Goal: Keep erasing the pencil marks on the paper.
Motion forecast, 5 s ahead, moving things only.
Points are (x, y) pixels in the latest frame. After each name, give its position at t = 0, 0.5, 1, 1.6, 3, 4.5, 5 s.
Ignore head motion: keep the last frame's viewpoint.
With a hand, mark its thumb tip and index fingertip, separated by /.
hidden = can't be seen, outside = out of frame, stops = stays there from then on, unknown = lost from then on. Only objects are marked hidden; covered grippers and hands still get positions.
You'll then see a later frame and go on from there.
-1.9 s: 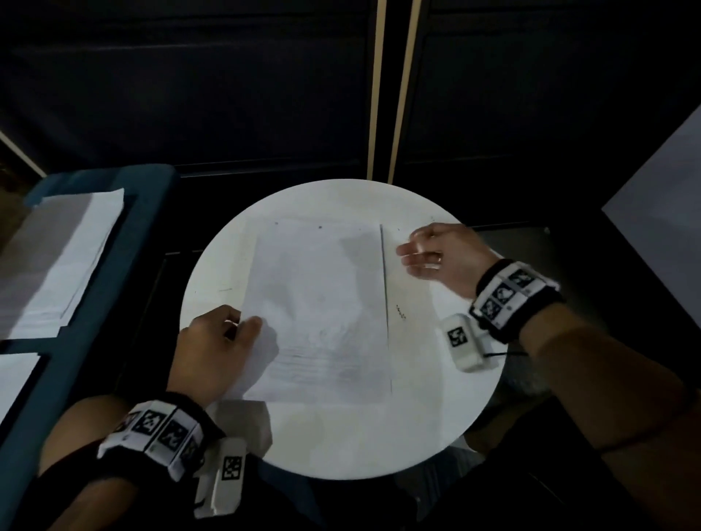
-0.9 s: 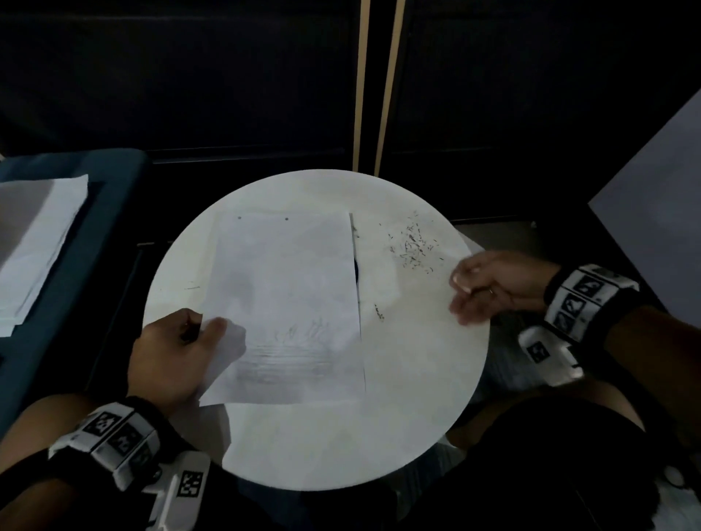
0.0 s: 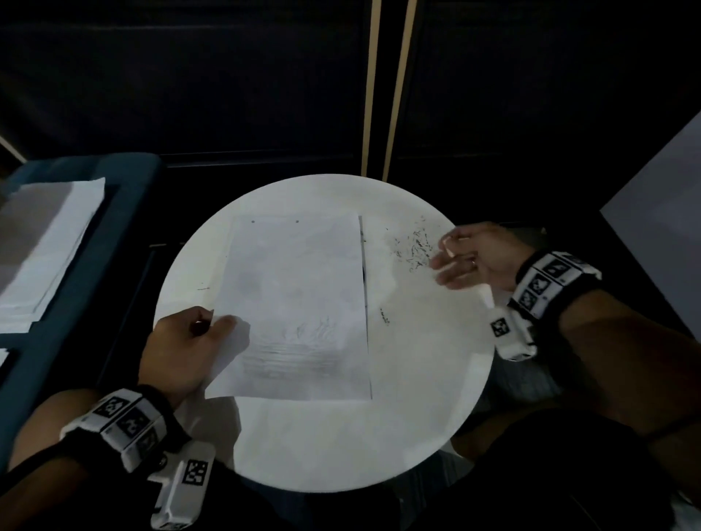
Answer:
white paper sheet with pencil marks: (294, 303) (304, 305) (275, 318) (275, 317) (268, 309) (275, 310) (275, 309)
small white eraser: (448, 247) (415, 225) (364, 346) (331, 375) (354, 342) (336, 377) (335, 374)
left hand: (236, 317)/(232, 328) (243, 323)/(227, 355) (257, 344)/(233, 398) (321, 423)/(349, 320) (327, 421)/(356, 320) stops
right hand: (447, 247)/(443, 251) (412, 226)/(409, 230) (366, 354)/(367, 348) (331, 383)/(332, 383) (354, 347)/(362, 354) (341, 382)/(350, 384) (355, 376)/(343, 386)

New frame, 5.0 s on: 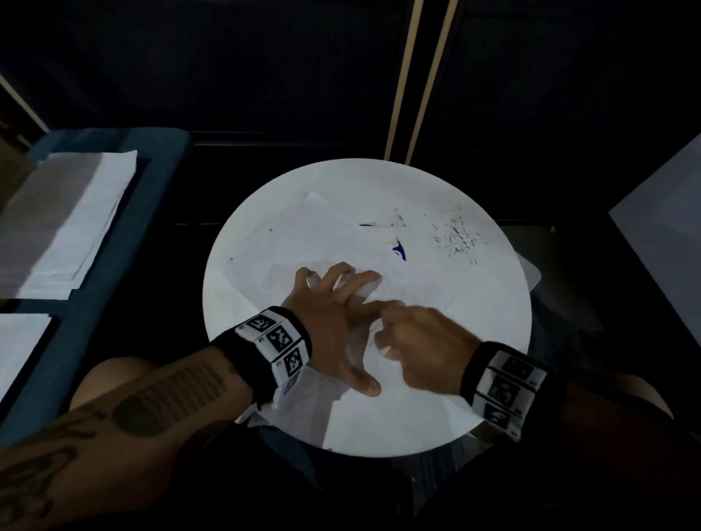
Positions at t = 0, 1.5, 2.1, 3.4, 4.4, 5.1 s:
small white eraser: (382, 349) (424, 301) (401, 332) (408, 312) (427, 289) (449, 275)
left hand: (381, 391)/(401, 299) (398, 373)/(417, 286) (396, 373)/(411, 291) (396, 373)/(415, 285) (395, 372)/(417, 282) (396, 373)/(415, 278)
right hand: (401, 352)/(390, 361) (426, 303)/(421, 304) (421, 328)/(402, 332) (413, 320)/(428, 327) (432, 286)/(454, 305) (448, 274)/(452, 285)

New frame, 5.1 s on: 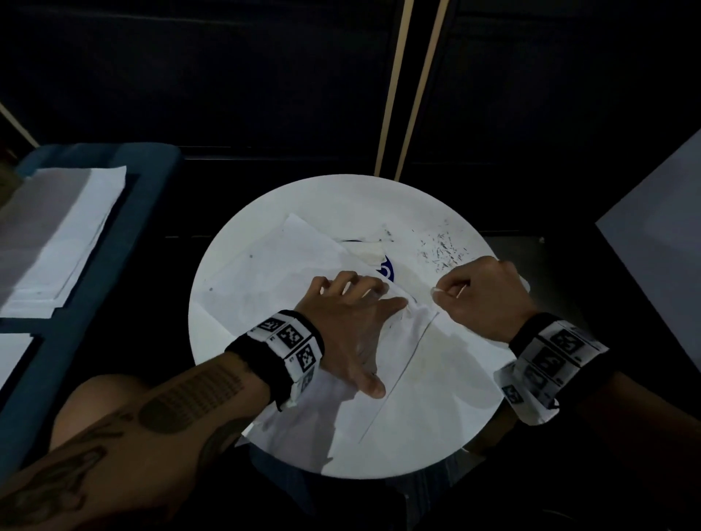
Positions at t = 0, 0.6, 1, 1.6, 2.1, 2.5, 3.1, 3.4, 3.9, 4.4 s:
white paper sheet with pencil marks: (307, 309) (308, 309) (308, 306) (313, 301) (310, 299) (308, 298) (330, 295) (343, 307) (348, 299) (346, 299)
small white eraser: (436, 291) (398, 322) (409, 304) (394, 316) (358, 331) (343, 357) (368, 347) (345, 348) (325, 354) (319, 359)
left hand: (383, 391)/(403, 294) (383, 394)/(402, 290) (389, 391)/(403, 286) (350, 387)/(365, 287) (347, 390)/(372, 294) (347, 391)/(371, 294) (323, 375)/(327, 291) (338, 383)/(324, 294) (326, 400)/(330, 289) (326, 398)/(330, 289)
right hand: (435, 290)/(439, 301) (406, 322)/(430, 336) (413, 308)/(428, 325) (395, 323)/(403, 331) (372, 334)/(374, 341) (359, 357)/(348, 370) (368, 351)/(379, 359) (346, 352)/(345, 351) (333, 352)/(340, 364) (329, 353)/(330, 365)

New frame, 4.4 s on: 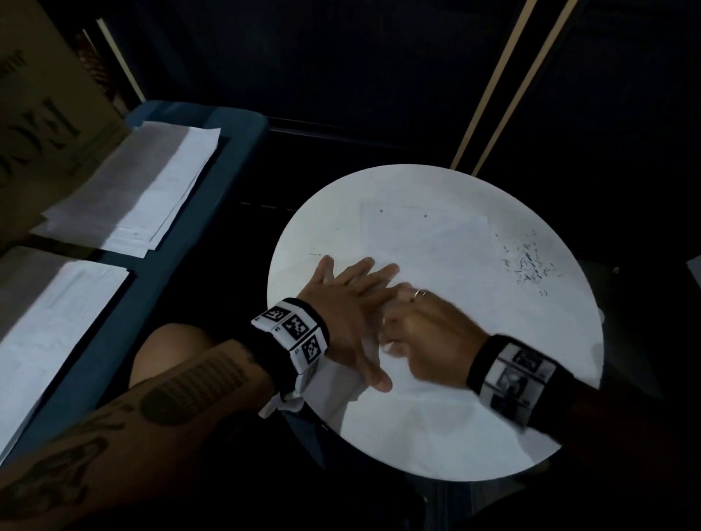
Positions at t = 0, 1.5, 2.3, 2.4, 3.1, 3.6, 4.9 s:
white paper sheet with pencil marks: (424, 293) (429, 299) (436, 311) (442, 307) (437, 307) stops
small white eraser: (387, 347) hidden (447, 324) (448, 324) (415, 329) (406, 332) hidden
left hand: (390, 387)/(405, 280) (388, 388)/(407, 280) (379, 382)/(417, 280) (379, 374)/(413, 279) (408, 393)/(427, 292) (409, 392)/(427, 286) (408, 392)/(431, 297)
right hand: (397, 343)/(397, 356) (423, 334)/(417, 340) (454, 325)/(446, 330) (454, 325)/(448, 332) (422, 330)/(422, 341) (411, 332)/(406, 340) (439, 345)/(426, 355)

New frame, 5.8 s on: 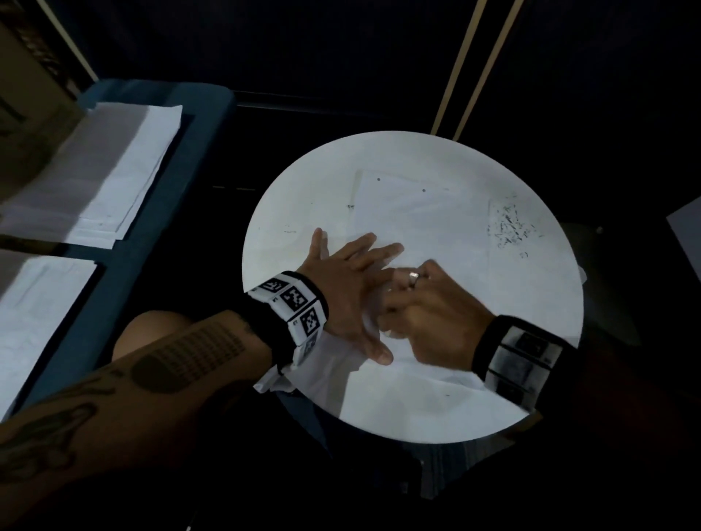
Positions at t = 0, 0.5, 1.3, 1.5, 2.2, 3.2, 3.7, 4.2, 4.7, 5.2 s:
small white eraser: (384, 333) (398, 322) (420, 304) (418, 304) hidden hidden (456, 317) (440, 313) (432, 318) (436, 323)
left hand: (391, 363)/(407, 267) (393, 361)/(413, 264) (421, 343)/(423, 297) (394, 340)/(411, 285) (409, 367)/(430, 273) (412, 366)/(437, 272) (439, 365)/(433, 271) (440, 365)/(451, 282) (440, 367)/(451, 281) (439, 367)/(456, 279)
right hand: (416, 327)/(401, 338) (426, 327)/(411, 337) (426, 304)/(418, 311) (423, 304)/(415, 308) (436, 328)/(424, 335) (432, 348)/(430, 352) (460, 325)/(460, 331) (453, 318)/(447, 326) (455, 324)/(434, 327) (469, 333)/(450, 339)

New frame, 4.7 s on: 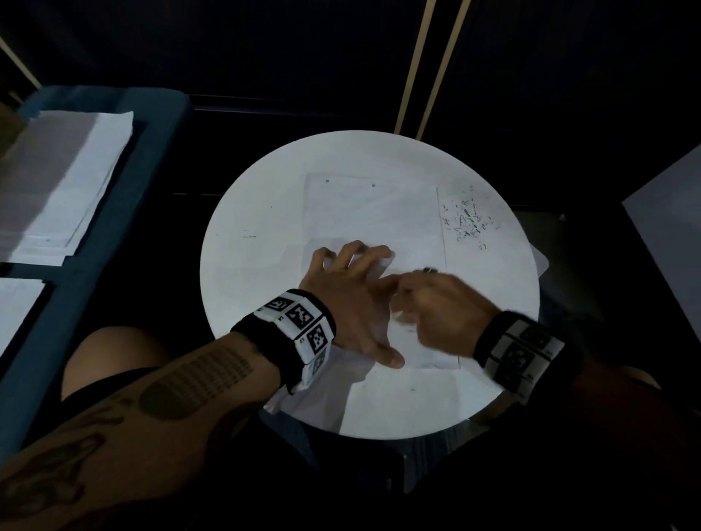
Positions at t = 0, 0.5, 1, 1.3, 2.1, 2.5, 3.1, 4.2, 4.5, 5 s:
small white eraser: (396, 314) (401, 319) (408, 312) (409, 315) (419, 327) (422, 321) (419, 280) (407, 273) (403, 275) (380, 311)
left hand: (405, 363)/(413, 277) (404, 363)/(417, 274) (403, 364)/(416, 273) (405, 364)/(418, 272) (405, 364)/(417, 270) (405, 363)/(417, 271) (405, 362)/(410, 260) (404, 361)/(400, 258) (404, 360)/(402, 258) (403, 363)/(400, 276)
right hand: (419, 319)/(398, 323) (433, 327)/(414, 334) (434, 319)/(419, 327) (442, 325)/(426, 329) (447, 334)/(429, 332) (451, 327)/(432, 324) (433, 289)/(424, 291) (420, 276)/(418, 286) (416, 276)/(414, 285) (389, 321)/(394, 329)

